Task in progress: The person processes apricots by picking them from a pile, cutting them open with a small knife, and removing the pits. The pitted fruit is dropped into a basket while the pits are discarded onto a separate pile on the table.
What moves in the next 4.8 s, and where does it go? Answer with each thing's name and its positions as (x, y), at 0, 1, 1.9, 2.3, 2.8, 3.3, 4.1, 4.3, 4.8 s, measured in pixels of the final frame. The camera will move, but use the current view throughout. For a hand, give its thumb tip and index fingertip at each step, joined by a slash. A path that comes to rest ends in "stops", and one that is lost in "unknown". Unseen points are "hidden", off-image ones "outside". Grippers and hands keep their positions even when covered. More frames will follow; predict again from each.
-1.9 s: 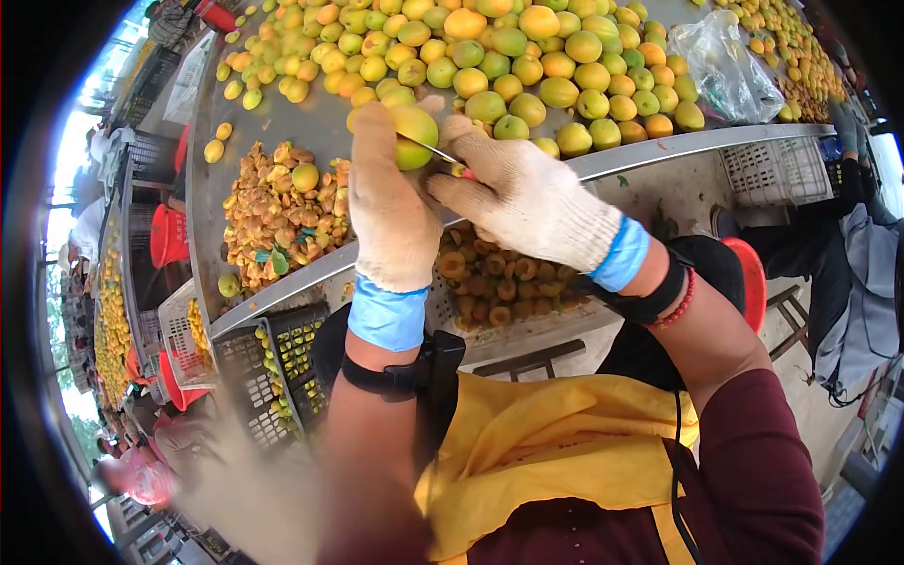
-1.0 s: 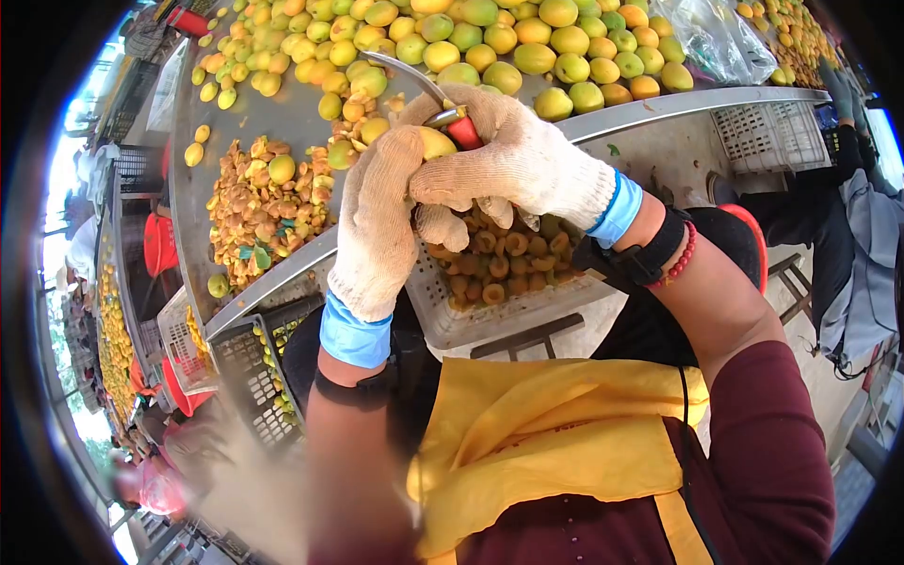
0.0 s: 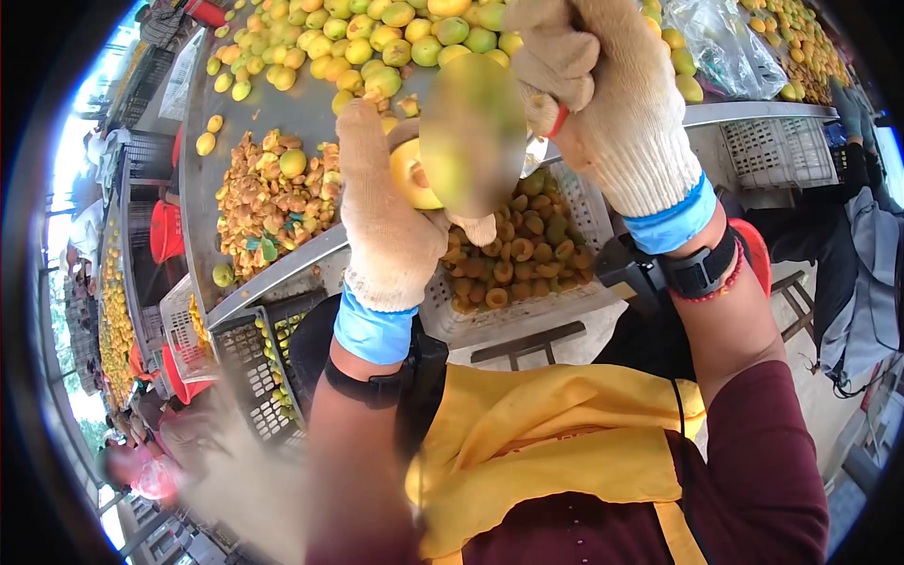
red-handled curved knife: (557, 119) hidden (460, 78) (452, 93) (444, 108) (461, 61) (482, 10) (477, 25) (551, 55)
yellow-green apricot: (420, 174) (464, 153) (454, 141) (428, 143) (452, 147) (437, 116) (437, 120) (373, 82) (463, 196)
left hand: (342, 110)/(483, 133) (424, 96)/(472, 116) (408, 105)/(448, 102) (399, 105)/(417, 112) (415, 107)/(420, 104) (425, 86)/(443, 85) (396, 71)/(421, 72) (332, 71)/(368, 54) (326, 137)/(354, 114)
right hand: outside/(550, 12) outside outside outside outside/(499, 27) outside outside/(443, 1) outside outside/(506, 11)

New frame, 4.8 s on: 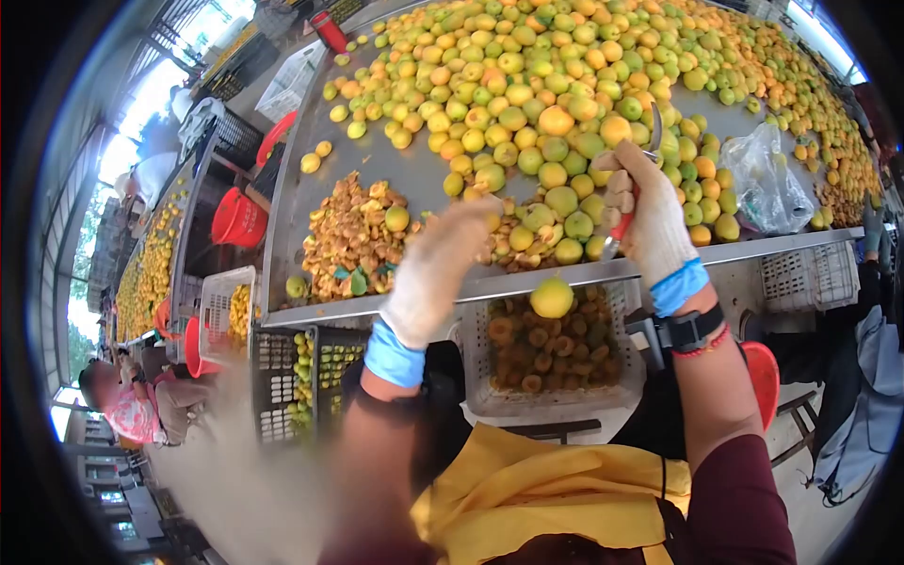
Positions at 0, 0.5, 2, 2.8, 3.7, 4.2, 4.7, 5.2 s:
red-handled curved knife: (630, 205) (625, 213) (582, 260) (596, 265) (564, 272) (551, 277) (565, 271) (556, 273)
yellow-green apricot: (397, 219) (398, 205) (535, 248) (520, 224) (532, 234) (513, 231) (536, 239) (535, 244)
left hand: (467, 226)/(485, 212) (408, 214)/(394, 193) (544, 259)/(544, 200) (508, 221)/(533, 190) (532, 228)/(548, 210) (489, 212)/(546, 212) (511, 214)/(548, 216) (519, 217)/(549, 230)
right hand: (626, 143)/(607, 162) (616, 188)/(594, 214) (561, 274)/(561, 275) (589, 268)/(565, 292) (544, 285)/(547, 271) (536, 285)/(543, 304) (547, 284)/(551, 292) (543, 287)/(544, 290)

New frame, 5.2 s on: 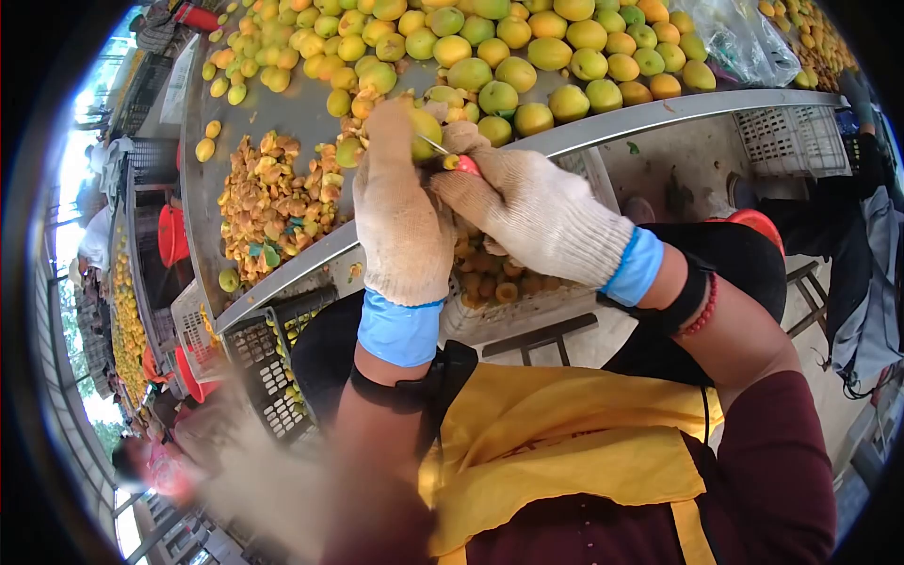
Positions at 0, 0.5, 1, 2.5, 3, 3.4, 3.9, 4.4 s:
red-handled curved knife: (463, 165) (469, 166) (462, 163) (566, 163) (493, 152) (442, 148) (407, 106) (368, 74)
yellow-green apricot: (420, 134) (417, 133) (419, 125) (460, 199) (484, 204) (464, 168) (428, 130) (409, 129)
left hand: (375, 106)/(437, 110) (374, 113)/(433, 107) (355, 109)/(445, 87) (422, 121)/(498, 151) (429, 125)/(484, 147) (423, 115)/(450, 128) (393, 84)/(421, 90) (347, 83)/(347, 67)
right hand: (443, 191)/(458, 193) (442, 193)/(454, 207) (435, 175)/(446, 227) (528, 3)/(502, 53) outside/(439, 34) outside/(427, 50) outside/(401, 20) (343, 103)/(367, 87)

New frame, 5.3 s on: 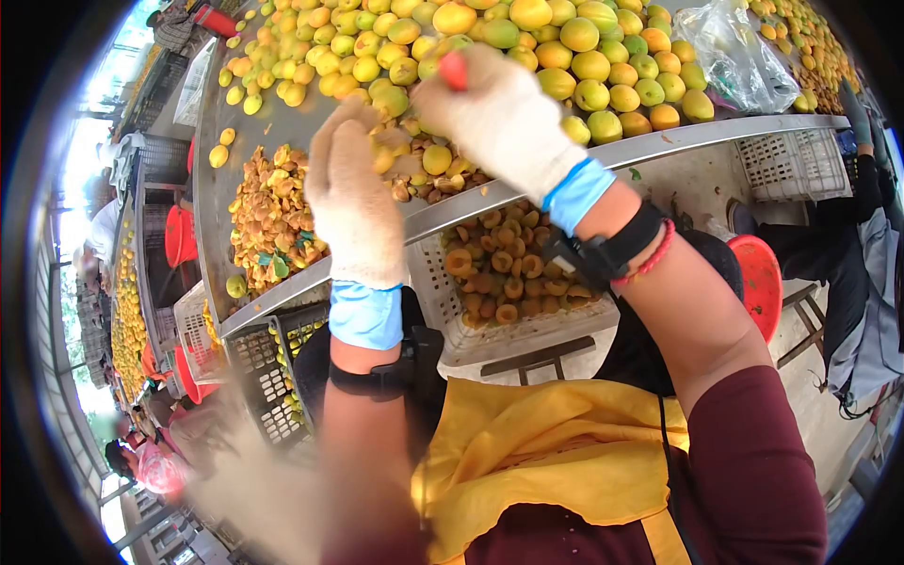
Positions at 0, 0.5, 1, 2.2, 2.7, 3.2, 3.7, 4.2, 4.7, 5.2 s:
red-handled curved knife: (453, 69) (559, 12) (675, 53) (487, 159) (464, 187) (463, 149) (440, 226) (426, 257) (437, 252) (430, 240)
yellow-green apricot: (381, 153) (484, 133) (529, 269) hidden hidden hidden hidden hidden hidden hidden
green and orange apricot: hidden hidden hidden (414, 180) (393, 206) (375, 171) (356, 188) (311, 232) (343, 214) (347, 190)
left hand: (342, 132)/(362, 106) (491, 131)/(471, 118) (411, 130)/(407, 115) (333, 138)/(413, 113) (348, 151)/(410, 155) (302, 134)/(358, 108) (247, 155)/(353, 71) (156, 220)/(328, 73) (210, 181)/(326, 84) (283, 152)/(364, 93)
right hand: (425, 98)/(444, 89) (529, 15)/(509, 18) (667, 32)/(623, 44) (474, 177)/(470, 225) (431, 207)/(432, 228) (479, 118)/(433, 203) (413, 247)/(442, 286) (400, 274)/(458, 342) (407, 279)/(450, 315) (401, 267)/(441, 294)

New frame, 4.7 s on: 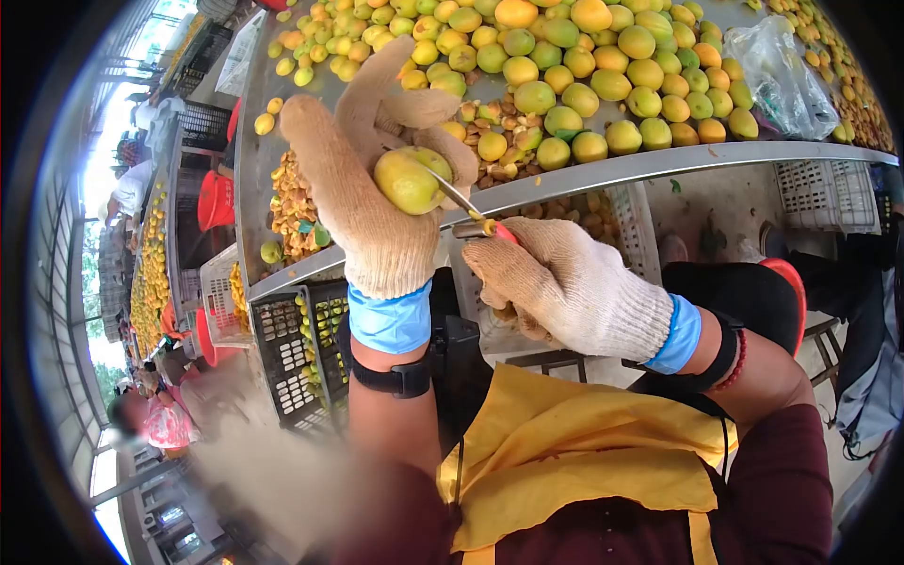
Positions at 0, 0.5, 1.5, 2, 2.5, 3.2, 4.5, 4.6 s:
red-handled curved knife: (497, 230) (489, 219) (504, 159) (515, 182) (508, 192) (521, 196) (628, 126) (665, 112)
green and orange apricot: (412, 179) (410, 161) (452, 136) (447, 126) (435, 121) (470, 139) (463, 171) (495, 182)
left hand: (287, 125)/(403, 56) (347, 117)/(438, 70) (405, 103)/(477, 96) (408, 103)/(472, 93) (383, 111)/(453, 83) (431, 117)/(508, 112) (398, 125)/(487, 123) (437, 119)/(542, 141)
right hand: (469, 251)/(499, 295) (461, 240)/(491, 274) (483, 179)/(513, 257) (492, 193)/(515, 248) (483, 206)/(519, 276) (496, 215)/(520, 247) (595, 155)/(598, 165) (622, 71)/(599, 73)

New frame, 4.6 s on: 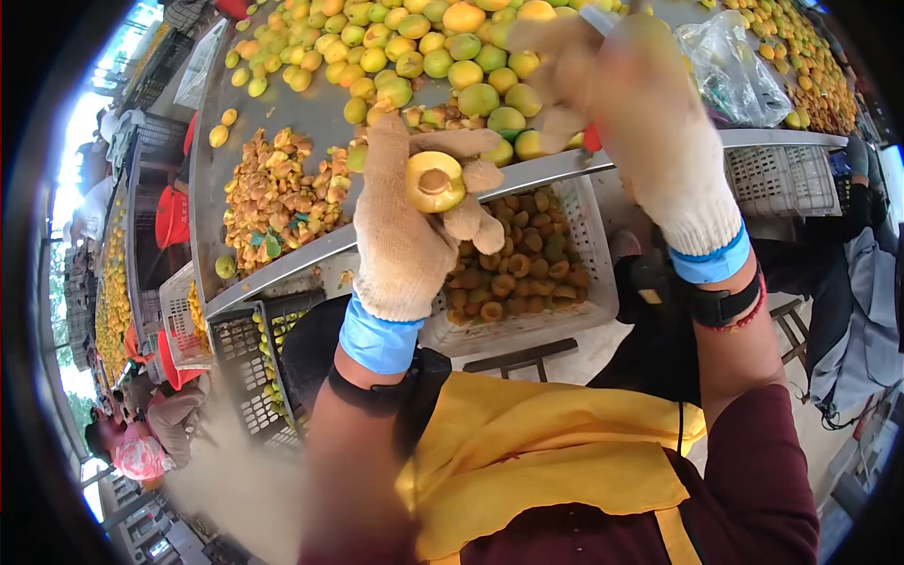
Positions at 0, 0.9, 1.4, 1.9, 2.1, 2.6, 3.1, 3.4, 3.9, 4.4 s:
red-handled curved knife: (596, 99) (494, 80) (459, 77) (420, 60) (416, 70) (420, 79) (506, 20) (604, 30) (678, 34) (581, 63)
green and orange apricot: (434, 181) (503, 164) (450, 136) (393, 111) (396, 116) (401, 126) (407, 136) (527, 254) hidden hidden
yellow blemished apricot: hidden hidden hidden hidden hidden hidden hidden hidden (462, 6) (452, 77)
left hand: (377, 121)/(478, 138) (504, 150)/(479, 100) (425, 58)/(450, 89) (381, 85)/(398, 71) (382, 105)/(387, 74) (398, 113)/(398, 75) (399, 125)/(412, 100) (428, 122)/(427, 105) (490, 19)/(450, 1) (413, 51)/(470, 39)
right hand: (552, 62)/(531, 67) outside outside/(493, 11) (391, 74)/(406, 70) (389, 88)/(419, 81) (394, 103)/(426, 101) (484, 35)/(482, 42) (587, 36)/(578, 56) (680, 19)/(634, 30) (581, 67)/(547, 122)

